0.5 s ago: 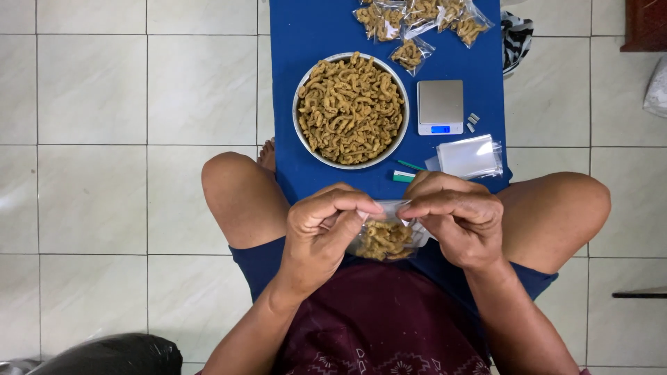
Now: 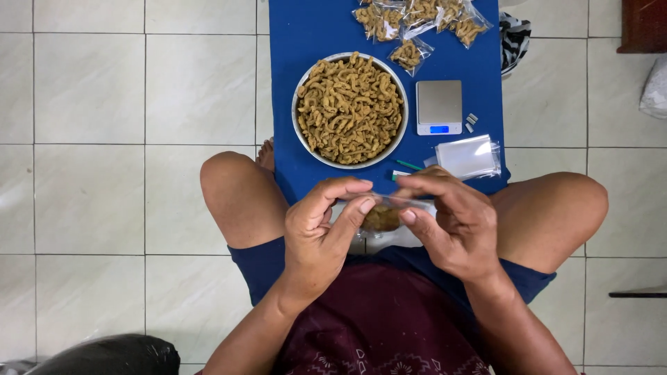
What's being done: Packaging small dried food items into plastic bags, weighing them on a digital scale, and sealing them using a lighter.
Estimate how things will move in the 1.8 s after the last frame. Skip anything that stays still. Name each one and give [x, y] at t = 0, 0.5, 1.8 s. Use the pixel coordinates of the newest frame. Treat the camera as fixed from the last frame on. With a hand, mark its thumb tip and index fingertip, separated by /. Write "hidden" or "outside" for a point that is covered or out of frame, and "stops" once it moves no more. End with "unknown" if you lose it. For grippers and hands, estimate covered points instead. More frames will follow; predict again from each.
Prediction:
right hand: [399, 205]/[397, 185] [398, 195]/[388, 194] [397, 198]/[394, 205]

